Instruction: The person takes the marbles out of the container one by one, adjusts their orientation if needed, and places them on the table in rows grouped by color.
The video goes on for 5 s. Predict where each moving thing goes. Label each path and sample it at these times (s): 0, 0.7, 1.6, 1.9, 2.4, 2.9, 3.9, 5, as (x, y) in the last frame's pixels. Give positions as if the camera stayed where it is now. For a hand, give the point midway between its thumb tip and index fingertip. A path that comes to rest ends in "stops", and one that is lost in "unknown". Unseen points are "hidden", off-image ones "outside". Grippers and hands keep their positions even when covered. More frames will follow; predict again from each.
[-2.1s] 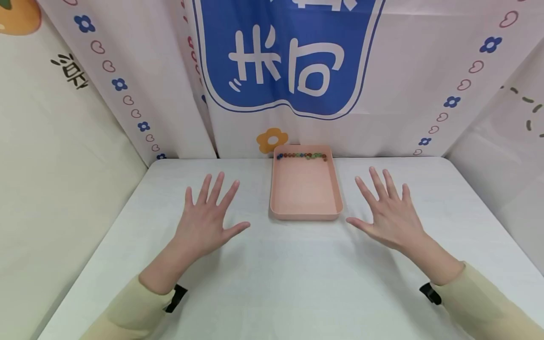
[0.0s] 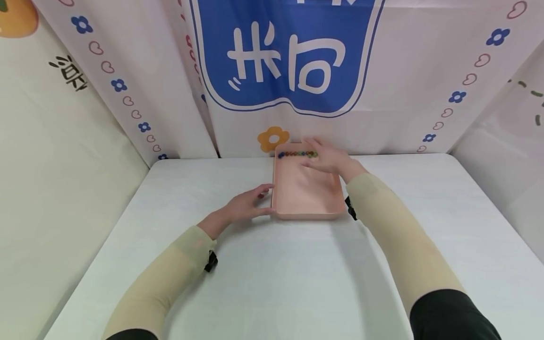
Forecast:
blue marble: (280, 156) (280, 156) (280, 156) (280, 156) (279, 158) (280, 164) (287, 157) (341, 153)
right hand: (294, 150) (279, 152) (276, 156) (276, 157) (272, 159) (274, 164) (281, 160) (334, 155)

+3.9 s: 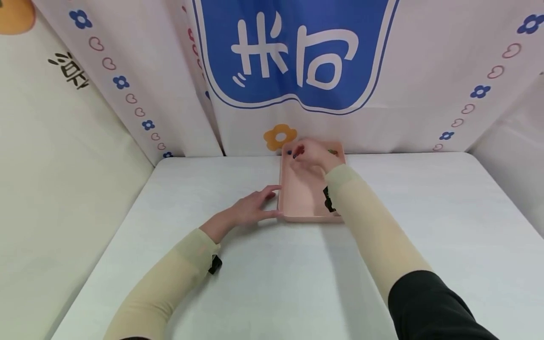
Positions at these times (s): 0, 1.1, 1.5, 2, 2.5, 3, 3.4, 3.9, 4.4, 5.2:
blue marble: (294, 157) (352, 152) (367, 164) (368, 176) stops
right hand: (288, 159) (344, 154) (359, 165) (361, 177) (361, 178) (359, 162) (334, 148) (305, 143) (286, 151) (278, 156)

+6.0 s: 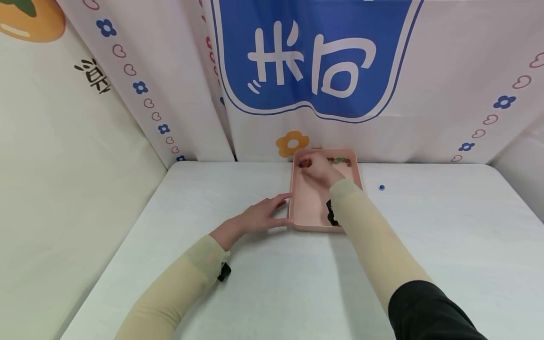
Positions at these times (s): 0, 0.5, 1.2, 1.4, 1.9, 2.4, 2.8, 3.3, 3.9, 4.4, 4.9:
blue marble: (300, 164) (301, 169) (319, 168) (325, 168) (339, 167) (360, 172) (380, 177) (392, 182) (391, 187) stops
right hand: (292, 166) (293, 168) (311, 158) (316, 158) (330, 166) (350, 171) (369, 177) (382, 182) (382, 186) (380, 187) (385, 181)

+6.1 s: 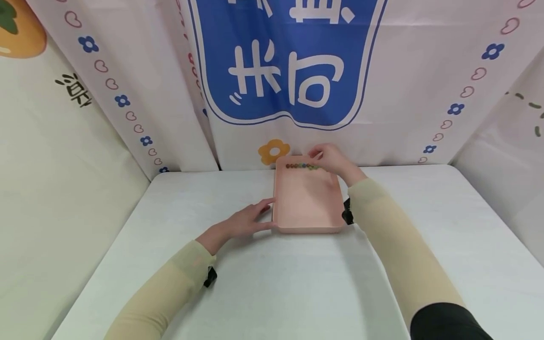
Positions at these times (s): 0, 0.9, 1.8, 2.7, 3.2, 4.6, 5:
blue marble: (303, 165) (303, 165) hidden (306, 171) hidden (364, 177) (374, 181)
right hand: (302, 159) (294, 165) (296, 170) (300, 173) (309, 170) (355, 178) (364, 182)

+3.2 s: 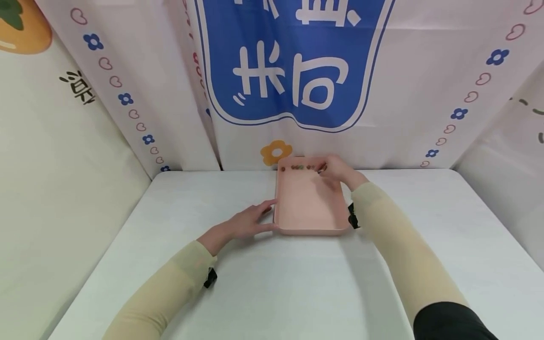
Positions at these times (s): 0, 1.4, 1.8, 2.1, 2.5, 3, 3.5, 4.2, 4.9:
blue marble: hidden (366, 180) (376, 184) (379, 186) (377, 189) (374, 191) (375, 191) hidden hidden
right hand: (311, 172) (357, 181) (367, 184) (369, 186) (369, 190) (365, 192) (367, 190) (327, 171) (317, 172)

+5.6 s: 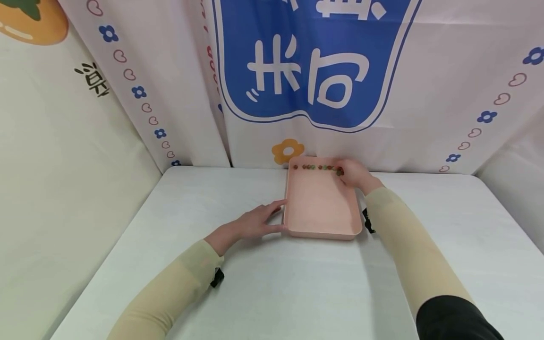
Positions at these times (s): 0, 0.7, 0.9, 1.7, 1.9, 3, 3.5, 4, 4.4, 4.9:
green marble: hidden (336, 173) (336, 173) (363, 183) (373, 190) (382, 201) (376, 203) (376, 204) (376, 204) hidden
right hand: (330, 174) (331, 176) (330, 175) (354, 183) (364, 190) (373, 202) (368, 203) (375, 189) (349, 179) (328, 172)

